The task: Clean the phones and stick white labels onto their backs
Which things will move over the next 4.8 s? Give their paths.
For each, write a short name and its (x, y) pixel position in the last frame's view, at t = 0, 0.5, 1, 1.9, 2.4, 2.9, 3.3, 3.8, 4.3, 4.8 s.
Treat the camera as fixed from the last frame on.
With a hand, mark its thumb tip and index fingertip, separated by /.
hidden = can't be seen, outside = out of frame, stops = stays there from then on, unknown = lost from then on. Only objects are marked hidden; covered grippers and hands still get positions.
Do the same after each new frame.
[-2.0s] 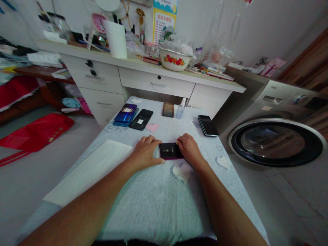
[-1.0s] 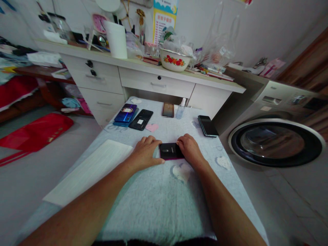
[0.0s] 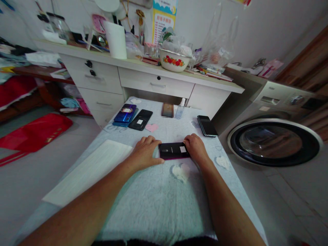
right hand: (185, 141)/(184, 142) (187, 140)/(186, 142) (188, 140)/(186, 142) (182, 141)/(181, 142) (180, 141)/(179, 143) (179, 141)/(178, 143) (178, 142)/(177, 143) (178, 141)/(177, 143) stops

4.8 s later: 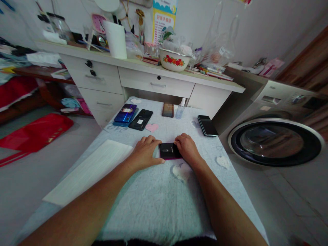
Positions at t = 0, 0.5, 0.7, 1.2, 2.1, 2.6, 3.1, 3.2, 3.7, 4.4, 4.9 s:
right hand: (176, 141)/(175, 143) (177, 141)/(176, 143) (180, 141)/(179, 142) (180, 140)/(179, 143) (169, 143)/(168, 145) (174, 142)/(173, 144) (163, 142)/(163, 144) (162, 142)/(160, 144) (160, 146)/(157, 148) (162, 151)/(159, 153) (162, 154)/(159, 156)

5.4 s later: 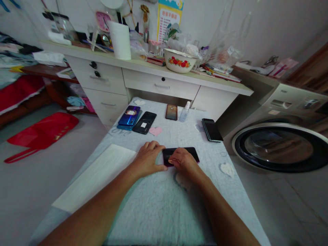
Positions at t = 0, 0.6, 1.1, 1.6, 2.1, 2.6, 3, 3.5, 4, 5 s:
small orange cloth: (171, 161) (172, 159) (172, 157) (184, 153) (170, 155) (182, 153) (182, 152) (182, 151) (181, 150) (199, 161)
right hand: (171, 161)/(168, 163) (167, 156)/(165, 157) (174, 155)/(172, 157) (185, 153)/(183, 154) (171, 154)/(170, 155) (183, 151)/(181, 153) (193, 148)/(192, 150) (190, 148)/(188, 150) (182, 150)/(180, 151) (200, 161)/(201, 163)

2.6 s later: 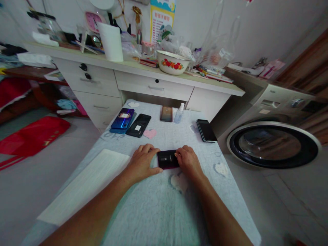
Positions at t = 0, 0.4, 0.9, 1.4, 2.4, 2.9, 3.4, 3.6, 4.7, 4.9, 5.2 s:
small orange cloth: (177, 155) (177, 154) (176, 153) (176, 153) (194, 162) (189, 153) (181, 156) (178, 159) (177, 158) (175, 161) (184, 161)
right hand: (177, 154)/(176, 155) (188, 150)/(186, 152) (184, 150)/(183, 152) (177, 152)/(175, 154) (195, 163)/(196, 164) (189, 152)/(188, 154) (181, 155)/(179, 156) (179, 158)/(177, 160) (177, 157)/(175, 158) (175, 161)/(174, 162) (184, 160)/(184, 162)

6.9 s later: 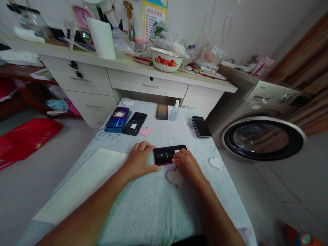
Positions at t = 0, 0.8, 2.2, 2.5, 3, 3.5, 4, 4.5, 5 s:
black phone with magenta edge: (171, 154) (172, 154) (172, 152) (172, 151) (172, 149) (171, 146) (174, 145) (174, 146) (184, 138)
small orange cloth: (174, 161) (190, 157) hidden hidden hidden hidden hidden (193, 161) (197, 161)
left hand: (159, 168)/(157, 148) (158, 166)/(157, 147) (161, 162)/(158, 147) (162, 160)/(157, 147) (164, 158)/(158, 147) (158, 150)/(157, 142) (157, 145)/(158, 142) (160, 140)/(159, 136) (185, 157)/(182, 155)
right hand: (174, 159)/(173, 161) (190, 156)/(188, 156) (190, 156)/(188, 155) (191, 156)/(186, 152) (189, 152)/(185, 148) (189, 150)/(185, 147) (192, 149)/(187, 148) (190, 151)/(187, 153) (195, 147)/(193, 149)

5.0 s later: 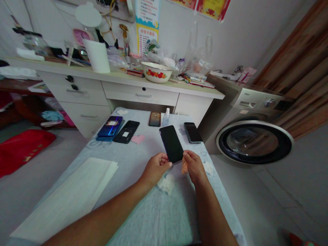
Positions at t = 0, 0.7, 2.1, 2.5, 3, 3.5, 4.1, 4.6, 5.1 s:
black phone with magenta edge: (172, 143) (193, 156) (200, 159) stops
black phone with white label: (127, 132) (127, 132) (127, 132) (127, 132) (127, 132) (127, 132) (129, 132) (140, 139) (142, 139)
small orange cloth: (184, 166) (207, 181) (210, 184) hidden hidden hidden hidden hidden hidden
left hand: (173, 163)/(171, 161) (191, 174)/(191, 172) (202, 181)/(201, 170) (203, 184)/(202, 171) (168, 158)/(168, 147) (133, 141)/(126, 136) (135, 140)/(127, 134) (136, 150)/(137, 142) (133, 150)/(138, 145)
right hand: (183, 152)/(181, 155) (204, 165)/(201, 168) (213, 170)/(210, 169) (214, 172)/(211, 170) (178, 156)/(176, 155) (167, 159)/(162, 158) (165, 160)/(163, 160) (165, 159)/(163, 160) (168, 156)/(165, 158)

